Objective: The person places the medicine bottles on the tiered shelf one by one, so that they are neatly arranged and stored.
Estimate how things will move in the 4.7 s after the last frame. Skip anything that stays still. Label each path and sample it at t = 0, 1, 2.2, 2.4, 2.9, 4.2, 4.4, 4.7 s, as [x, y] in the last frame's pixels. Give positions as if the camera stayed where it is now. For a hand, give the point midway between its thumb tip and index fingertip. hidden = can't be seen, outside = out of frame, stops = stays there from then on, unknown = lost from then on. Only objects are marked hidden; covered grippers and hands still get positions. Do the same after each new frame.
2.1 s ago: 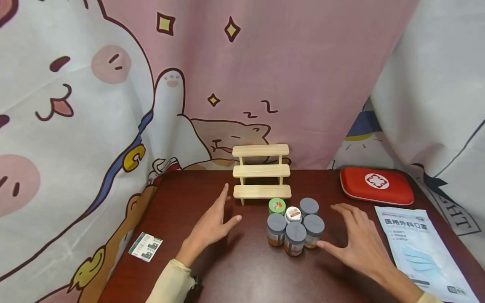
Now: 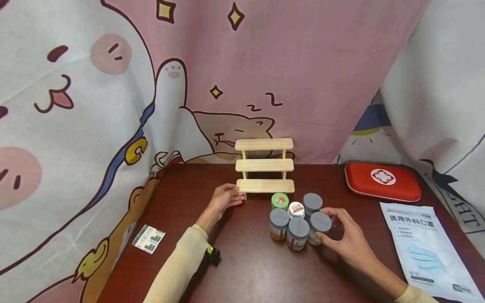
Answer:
gray-capped medicine bottle: [319, 228] [328, 230] [303, 173] [295, 164] [273, 156] [254, 132] [252, 132] [249, 133]
right hand: [323, 223] [333, 220] [308, 164] [300, 156] [279, 147] [258, 121] [255, 120] [251, 122]

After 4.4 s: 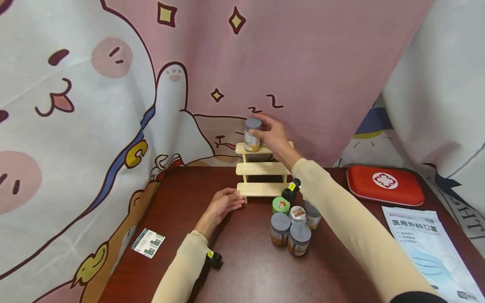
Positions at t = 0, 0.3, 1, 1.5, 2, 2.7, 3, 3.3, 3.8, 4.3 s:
right hand: [256, 123] [251, 125] [252, 127] [265, 131] [280, 147] [303, 183] [308, 199] [312, 214] [310, 230] [304, 230]

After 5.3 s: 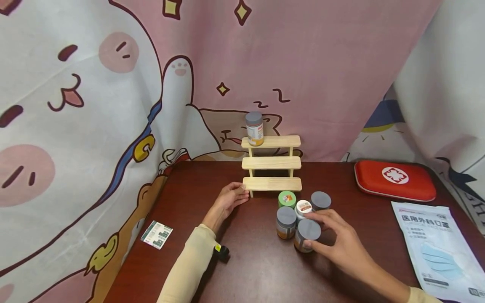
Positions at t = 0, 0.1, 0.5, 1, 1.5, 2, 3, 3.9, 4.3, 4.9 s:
gray-capped medicine bottle: [307, 236] [308, 236] [315, 230] [316, 209] [307, 180] [298, 159] [280, 132] [273, 129] stops
right hand: [310, 230] [311, 231] [317, 227] [317, 206] [310, 176] [302, 153] [284, 127] [277, 122] stops

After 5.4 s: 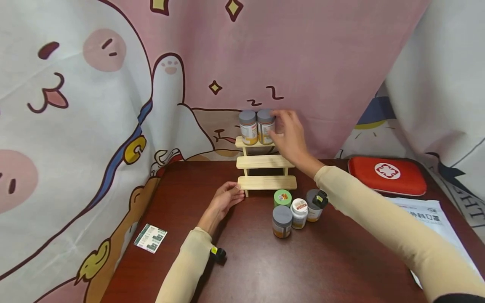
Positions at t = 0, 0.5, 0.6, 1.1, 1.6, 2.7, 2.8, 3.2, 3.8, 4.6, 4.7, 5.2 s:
right hand: [275, 124] [274, 152] [275, 158] [284, 185] [289, 205] [288, 217] [289, 215] [287, 215] [284, 226] [279, 229] [280, 229] [291, 220]

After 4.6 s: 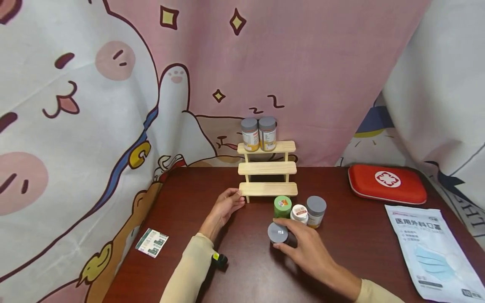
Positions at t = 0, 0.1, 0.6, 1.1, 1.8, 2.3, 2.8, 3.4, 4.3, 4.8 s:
gray-capped medicine bottle: [280, 235] [280, 234] [287, 230] [293, 217] [293, 170] [292, 148] [293, 137] [290, 134] [286, 134] [285, 133]
right hand: [279, 234] [280, 234] [291, 225] [297, 208] [296, 161] [295, 136] [297, 127] [295, 123] stops

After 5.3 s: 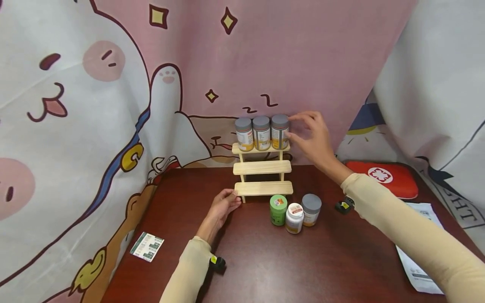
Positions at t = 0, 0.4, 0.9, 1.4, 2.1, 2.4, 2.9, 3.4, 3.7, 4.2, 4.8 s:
gray-capped medicine bottle: [311, 210] [311, 210] [311, 210] [311, 210] [310, 210] [310, 210] [310, 210] [310, 209] [312, 205] [312, 186] [294, 164]
right hand: [293, 127] [303, 146] [310, 167] [314, 191] [312, 199] [313, 200] [315, 202] [314, 201] [315, 197] [316, 177] [300, 158]

